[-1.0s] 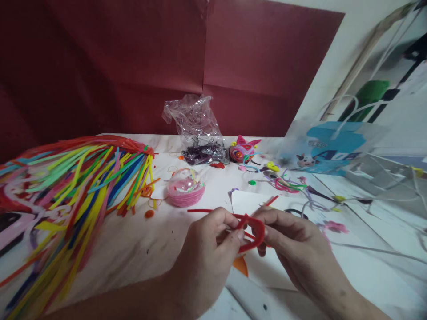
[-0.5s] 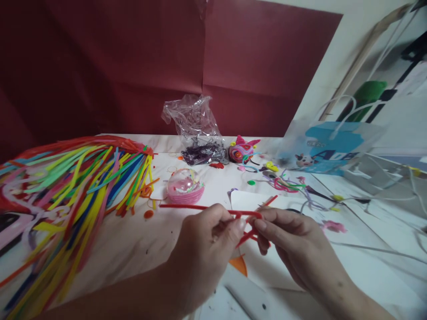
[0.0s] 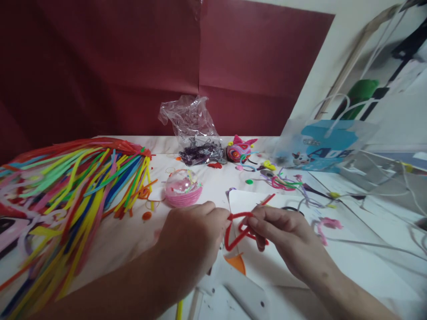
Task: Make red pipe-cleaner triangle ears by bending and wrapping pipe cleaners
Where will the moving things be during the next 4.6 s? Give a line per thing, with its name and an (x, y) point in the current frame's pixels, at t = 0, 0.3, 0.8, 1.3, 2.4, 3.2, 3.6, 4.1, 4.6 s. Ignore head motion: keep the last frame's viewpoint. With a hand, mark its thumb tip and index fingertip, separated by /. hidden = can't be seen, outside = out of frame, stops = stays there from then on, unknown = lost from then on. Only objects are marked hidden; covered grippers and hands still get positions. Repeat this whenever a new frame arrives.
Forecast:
red pipe cleaner: (235, 222) (239, 224) (239, 223) (237, 217) (227, 215) (239, 225) (239, 230) (234, 221) (237, 232)
left hand: (221, 219)/(227, 222) (227, 226)/(229, 239) (240, 232)/(238, 238) (242, 224)/(235, 235) (233, 224)/(232, 223) (230, 228)/(245, 228) (233, 234)/(237, 242) (224, 221)/(219, 232) (232, 235)/(225, 247)
right hand: (244, 218)/(249, 234) (247, 214)/(250, 222) (245, 222)/(241, 224) (239, 234)/(228, 226) (242, 229)/(228, 227) (249, 224)/(253, 238) (248, 230)/(254, 244) (252, 229)/(260, 241) (261, 219)/(269, 246)

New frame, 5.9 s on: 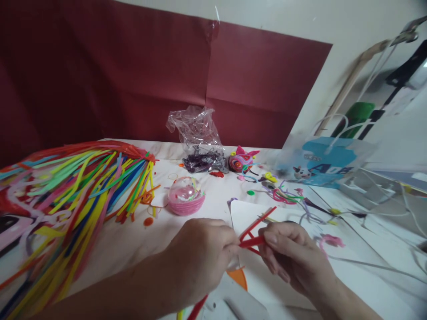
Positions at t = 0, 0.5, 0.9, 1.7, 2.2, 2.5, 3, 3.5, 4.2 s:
red pipe cleaner: (246, 243) (239, 247) (243, 255) (241, 250) (248, 258) (246, 261) (245, 259) (243, 240) (243, 257)
left hand: (234, 244)/(233, 266) (226, 247)/(226, 264) (239, 257)/(239, 269) (223, 242)/(230, 257) (233, 242)/(238, 257) (239, 241)/(237, 258) (239, 244)/(238, 265) (229, 234)/(240, 244) (246, 240)/(239, 256)
right hand: (262, 232)/(268, 260) (266, 232)/(258, 238) (246, 255)/(251, 275) (243, 249)/(253, 275) (243, 247)/(252, 274) (241, 248)/(248, 258) (239, 243)/(249, 258) (248, 230)/(248, 243) (246, 236)/(255, 261)

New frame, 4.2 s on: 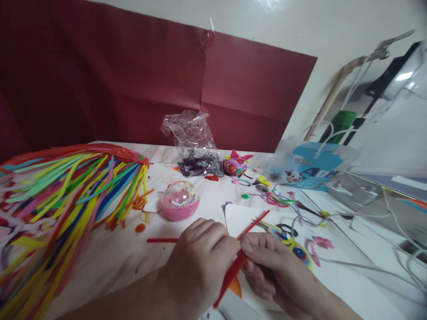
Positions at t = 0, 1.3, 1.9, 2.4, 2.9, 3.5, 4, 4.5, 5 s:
red pipe cleaner: (237, 264) (244, 236) (245, 238) (247, 240) (245, 240) (242, 234) (238, 246) (236, 247) (239, 235)
left hand: (239, 246)/(233, 263) (235, 244)/(235, 246) (238, 253)/(247, 252) (244, 255)/(241, 268) (242, 256)/(243, 267) (239, 236)/(240, 241) (240, 234)/(239, 231) (244, 249)/(240, 253) (237, 236)/(238, 246)
right hand: (239, 242)/(249, 267) (236, 252)/(236, 260) (246, 242)/(242, 265) (255, 232)/(258, 247) (251, 243)/(249, 250) (247, 241)/(252, 263) (245, 241)/(247, 256) (246, 255)/(242, 260) (247, 241)/(242, 233)

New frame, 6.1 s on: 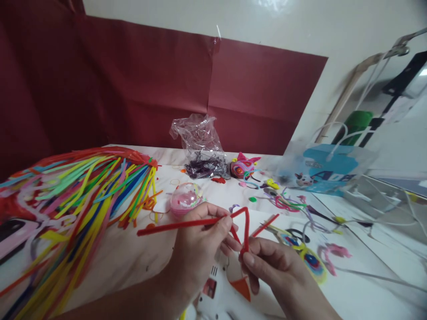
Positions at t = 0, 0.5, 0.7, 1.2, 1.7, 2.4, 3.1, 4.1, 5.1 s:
red pipe cleaner: (238, 215) (236, 214) (238, 216) (246, 234) (246, 238) (245, 240) (237, 222) (250, 233) (241, 244)
left hand: (232, 216)/(229, 220) (229, 214)/(228, 214) (232, 220)/(229, 222) (243, 237)/(241, 239) (239, 238)/(240, 239) (239, 239)/(239, 239) (231, 224)/(228, 224) (242, 241)/(242, 237) (240, 238)/(237, 223)
right hand: (240, 253)/(246, 276) (247, 254)/(258, 271) (246, 258)/(258, 278) (261, 239)/(250, 234) (258, 240)/(261, 251) (249, 248)/(245, 250) (252, 242)/(245, 240) (248, 253)/(251, 265) (246, 253)/(248, 260)

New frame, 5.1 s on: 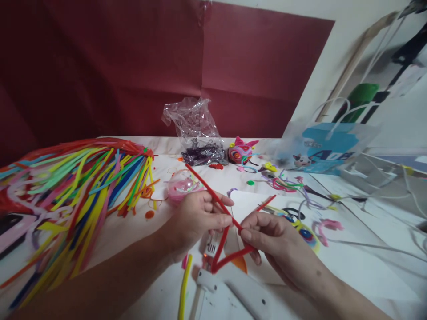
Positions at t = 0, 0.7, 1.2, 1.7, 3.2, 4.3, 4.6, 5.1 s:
red pipe cleaner: (235, 224) (235, 227) (236, 224) (234, 221) (241, 217) (230, 206) (231, 208) (233, 217)
left hand: (233, 218)/(231, 205) (236, 223)/(231, 220) (234, 221)/(230, 220) (238, 224)/(238, 227) (236, 223)/(235, 229) (221, 202)/(218, 209) (224, 205)/(221, 212) (225, 212)/(224, 219)
right hand: (239, 232)/(242, 237) (238, 232)/(243, 241) (238, 228)/(245, 227) (239, 238)/(237, 253) (252, 233)/(243, 236) (258, 215)/(256, 212) (251, 211)/(250, 231) (246, 210)/(249, 226)

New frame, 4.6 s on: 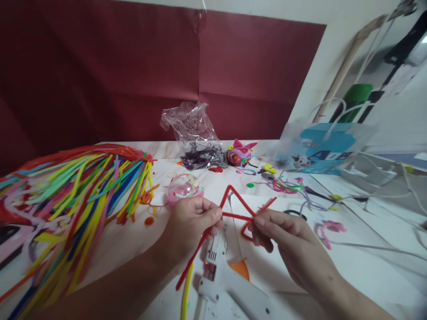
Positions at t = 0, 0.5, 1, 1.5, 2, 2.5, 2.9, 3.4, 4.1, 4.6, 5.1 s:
red pipe cleaner: (230, 214) (233, 223) (232, 221) (235, 218) (236, 216) (236, 217) (230, 217) (230, 220) (243, 231) (243, 232) (239, 235)
left hand: (224, 211)/(220, 219) (225, 218)/(223, 225) (224, 214)/(220, 221) (235, 223)/(230, 229) (236, 222)/(231, 230) (233, 224)/(229, 232) (224, 212)/(222, 218) (224, 215)/(222, 224) (237, 238)/(238, 244) (237, 239)/(238, 242) (231, 241)/(235, 245)
right hand: (251, 216)/(251, 237) (246, 216)/(249, 232) (253, 219)/(244, 208) (252, 231)/(238, 227) (251, 233)/(238, 227) (246, 235)/(235, 235) (242, 218)/(245, 240) (242, 223)/(244, 242) (239, 235)/(241, 240) (237, 232)/(243, 242) (235, 233)/(242, 244)

